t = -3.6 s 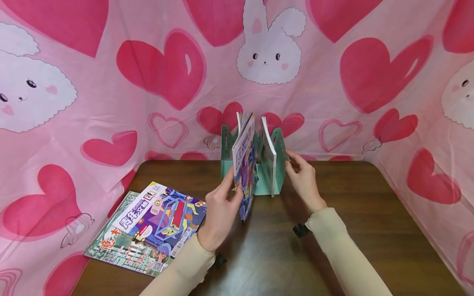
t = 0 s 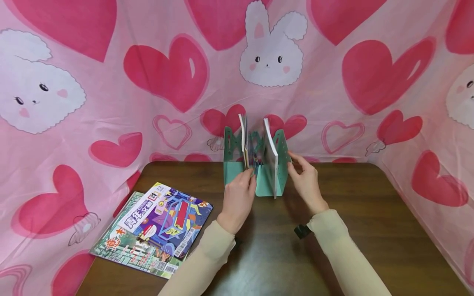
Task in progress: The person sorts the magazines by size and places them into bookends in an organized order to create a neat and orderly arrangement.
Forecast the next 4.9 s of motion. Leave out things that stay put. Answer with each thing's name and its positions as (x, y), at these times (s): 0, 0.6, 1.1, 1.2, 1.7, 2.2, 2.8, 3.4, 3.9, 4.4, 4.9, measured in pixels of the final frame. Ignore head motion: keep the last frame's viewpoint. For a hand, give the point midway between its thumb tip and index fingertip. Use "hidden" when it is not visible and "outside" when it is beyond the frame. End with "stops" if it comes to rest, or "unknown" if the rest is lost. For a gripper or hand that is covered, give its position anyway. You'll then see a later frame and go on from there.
purple illustrated magazine: (247, 151) (249, 161) stops
left hand: (254, 175) (229, 181) (187, 185) (180, 187) (154, 199) (136, 217) (133, 229) (127, 225) (132, 225) (129, 215) (137, 209)

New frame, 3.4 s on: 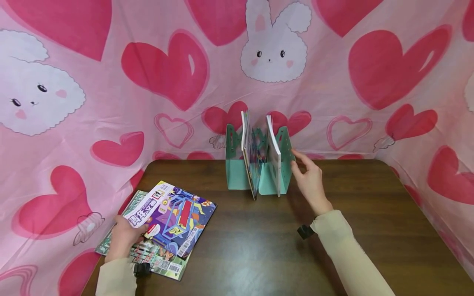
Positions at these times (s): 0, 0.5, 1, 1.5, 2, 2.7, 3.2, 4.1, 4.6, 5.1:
purple illustrated magazine: (171, 218) (170, 217) (171, 217) (172, 214) (171, 202) (180, 185) (189, 184) (208, 192) (222, 193) (238, 181)
left hand: (131, 225) (136, 224) (133, 214) (140, 209) (144, 198) (164, 193) (171, 194) (187, 209) (204, 211) (221, 198)

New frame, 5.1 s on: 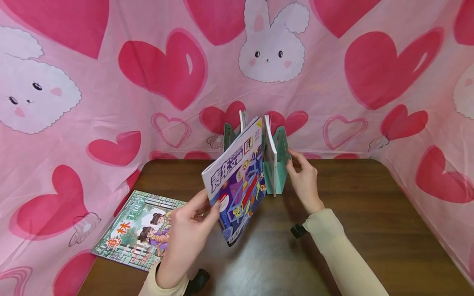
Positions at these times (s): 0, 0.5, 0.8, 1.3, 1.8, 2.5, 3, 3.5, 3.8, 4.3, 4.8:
purple illustrated magazine: (251, 158) (251, 158) (251, 158) (251, 158) (251, 158) (251, 158) (251, 158) (251, 158) (251, 158) (242, 150) (246, 149)
purple illustrated magazine: (238, 180) (248, 167) (252, 161) (249, 152) (253, 149) (258, 145) (261, 144) (256, 145) (252, 145) (248, 150) (250, 150)
left hand: (221, 197) (238, 179) (244, 170) (244, 162) (251, 160) (259, 158) (262, 162) (261, 166) (256, 171) (243, 169) (253, 168)

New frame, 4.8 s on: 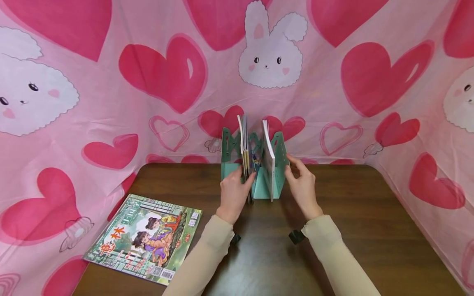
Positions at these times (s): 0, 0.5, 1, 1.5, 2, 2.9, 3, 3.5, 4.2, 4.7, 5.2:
left hand: (251, 172) (248, 173) (248, 170) (252, 170) (246, 172) (198, 186) (188, 186) (146, 199) (113, 239) (108, 249) (97, 244)

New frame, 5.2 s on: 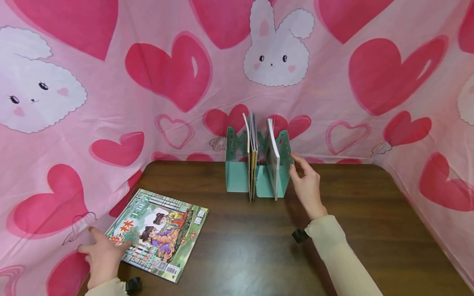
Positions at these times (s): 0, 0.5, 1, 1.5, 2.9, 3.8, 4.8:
green illustrated magazine: (153, 234) (159, 232) (163, 228) (166, 222) (171, 213) (176, 185) (218, 172)
left hand: (105, 239) (109, 242) (116, 236) (124, 228) (142, 208) (160, 202) (203, 186)

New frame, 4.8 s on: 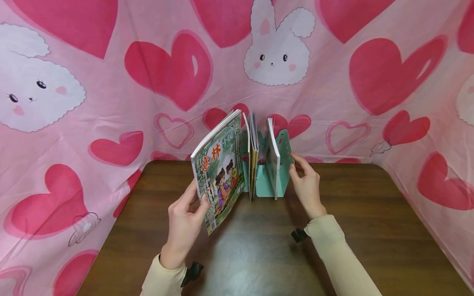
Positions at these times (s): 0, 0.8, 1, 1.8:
green illustrated magazine: (220, 171) (228, 149) (228, 148) hidden
left hand: (204, 185) (219, 166) (222, 166) unknown

